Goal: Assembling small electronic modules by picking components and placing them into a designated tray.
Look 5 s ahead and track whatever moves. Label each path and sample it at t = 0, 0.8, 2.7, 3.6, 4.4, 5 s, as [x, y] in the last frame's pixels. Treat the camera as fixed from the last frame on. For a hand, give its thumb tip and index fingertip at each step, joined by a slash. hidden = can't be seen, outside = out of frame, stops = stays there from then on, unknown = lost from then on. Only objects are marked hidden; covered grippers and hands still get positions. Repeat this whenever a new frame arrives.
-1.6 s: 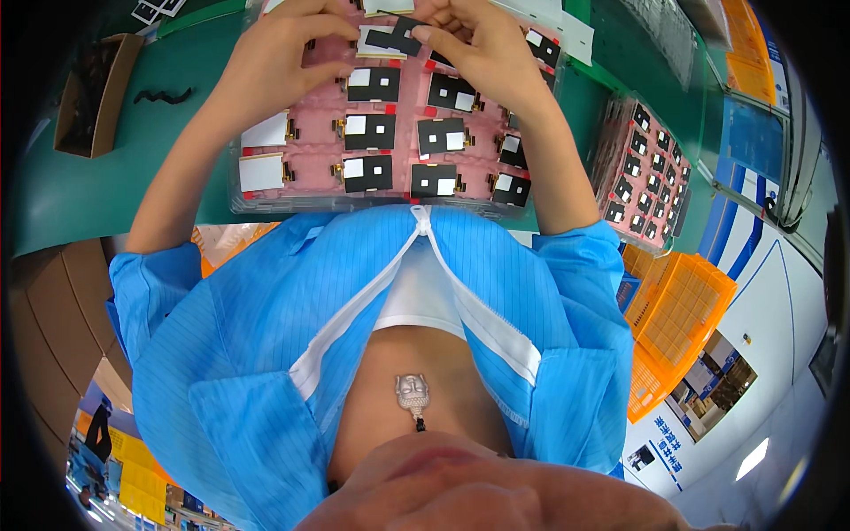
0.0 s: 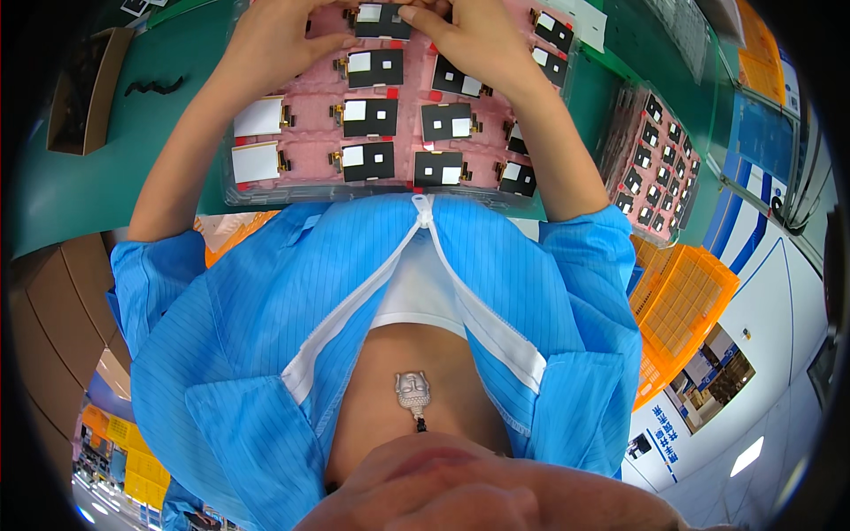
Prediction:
left hand: [338, 44]/[351, 4] [337, 35]/[348, 0] outside [335, 2]/outside [339, 3]/outside [339, 7]/outside
right hand: [406, 14]/[406, 8] [401, 23]/[409, 7] outside outside stops

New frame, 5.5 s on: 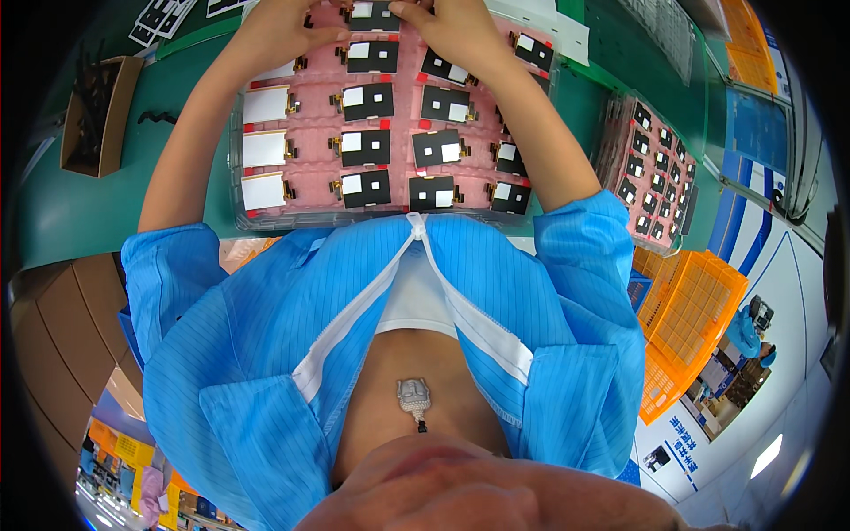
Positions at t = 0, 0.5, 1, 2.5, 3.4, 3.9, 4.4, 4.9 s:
left hand: [334, 38]/[340, 7] [339, 33]/[347, 2] outside [244, 6]/outside [344, 6]/[345, 1] stops
right hand: [394, 6]/[401, 3] [393, 10]/outside outside outside [401, 26]/outside [398, 26]/outside stops

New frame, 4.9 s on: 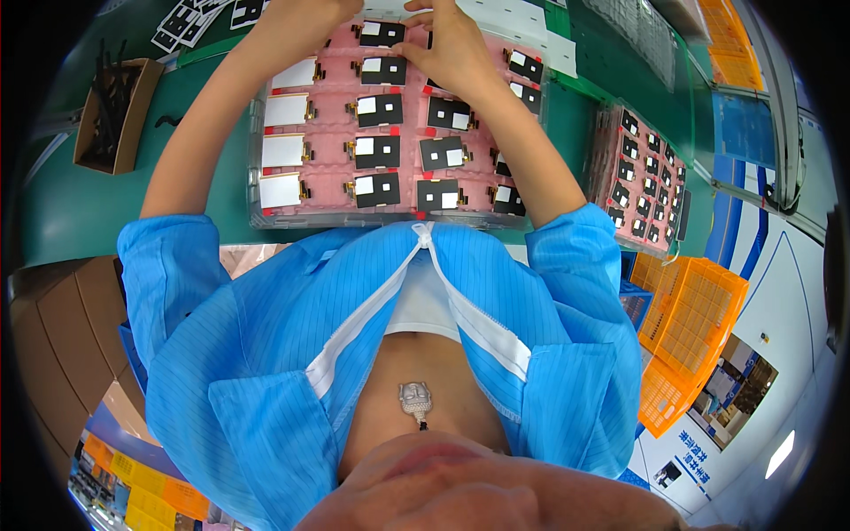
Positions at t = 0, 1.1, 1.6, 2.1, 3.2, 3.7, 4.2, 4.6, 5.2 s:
black die-cut film with square hole: hidden [472, 112] [523, 125] [302, 171] [314, 152] [301, 137] [282, 163] [284, 172] [290, 171]
left hand: [356, 25]/[357, 19] [269, 186]/[250, 152] [279, 197]/[248, 168] [299, 197]/[246, 186] [247, 51]/[244, 44] [199, 130]/[197, 131] [312, 195]/[258, 183] [318, 190]/[264, 176] [319, 191]/[269, 173]
right hand: [403, 48]/outside [464, 122]/[491, 94] [529, 138]/[580, 81] [320, 159]/[314, 130] [328, 150]/[330, 135] [314, 146]/[320, 132] [303, 152]/[302, 141] [292, 159]/[297, 153] [291, 155]/[297, 152]

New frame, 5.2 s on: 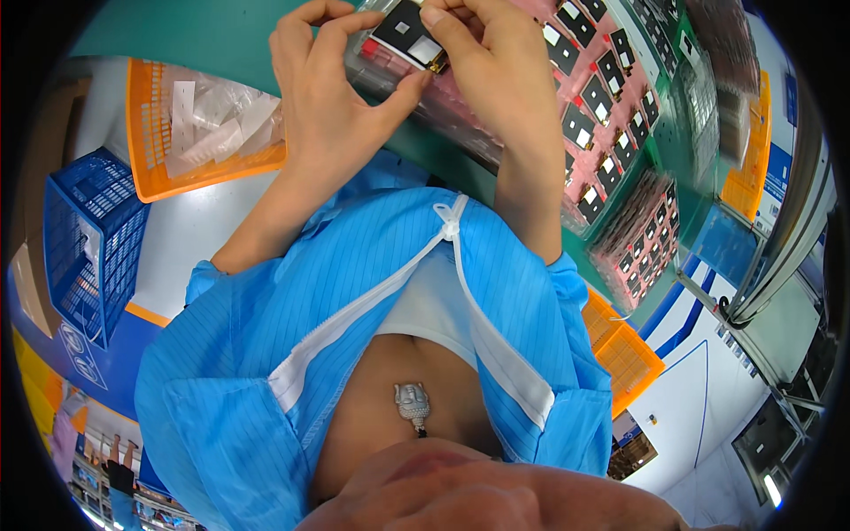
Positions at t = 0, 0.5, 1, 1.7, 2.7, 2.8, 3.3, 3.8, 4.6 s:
black die-cut film with square hole: [405, 31] [403, 33] [402, 32] [401, 34] [400, 33] [398, 33] [389, 33] [423, 36] [423, 36]
right hand: [432, 13]/[433, 16] [429, 16]/[432, 22] [427, 16]/[430, 23] [428, 16]/[429, 23] [426, 15]/[431, 19] [425, 15]/[431, 18] [421, 18]/[450, 3] [528, 27]/[529, 12] [626, 61]/[618, 52]

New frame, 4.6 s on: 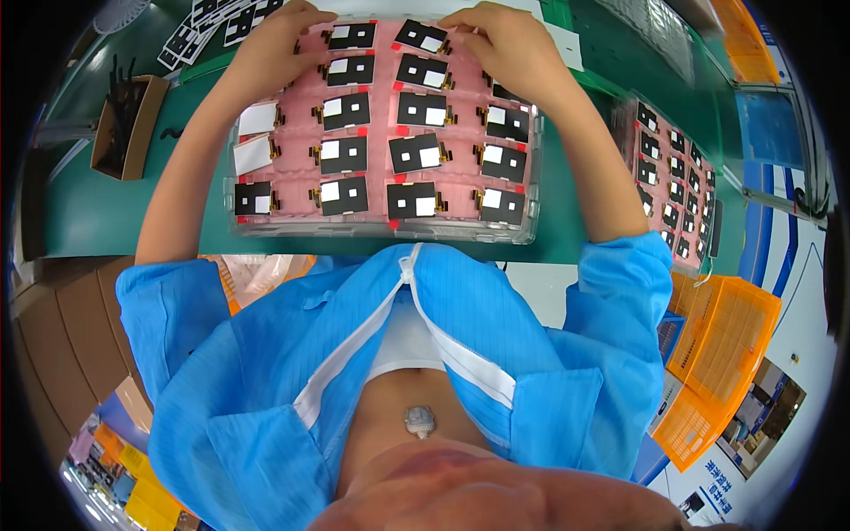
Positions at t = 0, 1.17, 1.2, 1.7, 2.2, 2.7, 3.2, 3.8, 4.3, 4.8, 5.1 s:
left hand: [312, 48]/[333, 18] [333, 54]/[333, 29] [334, 54]/[334, 29] [334, 53]/[336, 25] [408, 83]/[417, 67] [403, 82]/[417, 65] [410, 92]/[421, 72] [405, 84]/[414, 66] [403, 83]/[412, 66] [403, 82]/[412, 66] [398, 87]/[415, 68]
right hand: [455, 35]/[449, 33] [373, 27]/[377, 21] [371, 26]/[375, 20] [416, 49]/[415, 41] [455, 87]/[457, 80] [448, 85]/[451, 82] [446, 78]/[454, 73] [450, 78]/[455, 70] [451, 80]/[456, 72] [448, 82]/[454, 75] [459, 77]/[463, 68]

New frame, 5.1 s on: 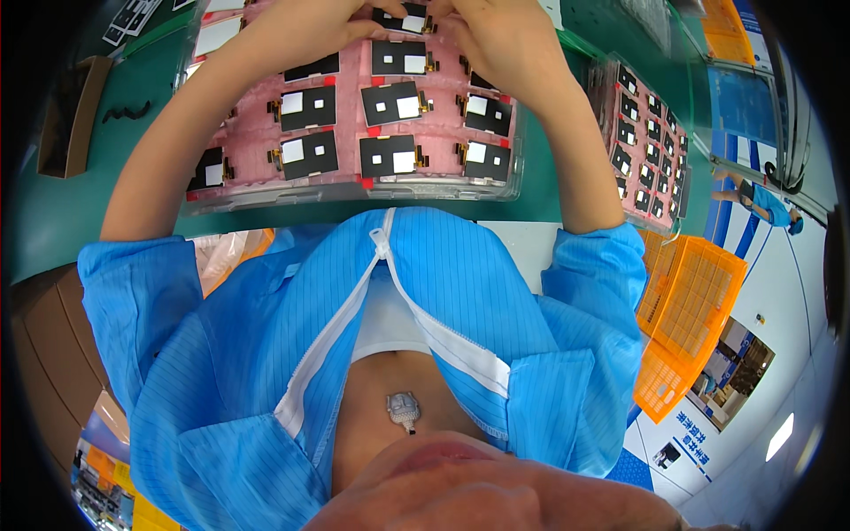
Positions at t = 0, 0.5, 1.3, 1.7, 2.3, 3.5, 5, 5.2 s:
left hand: [370, 37]/[390, 17] outside [300, 11]/outside [305, 11]/outside [304, 7]/outside [308, 3]/outside outside outside
right hand: [442, 26]/[447, 18] outside outside outside outside outside outside outside

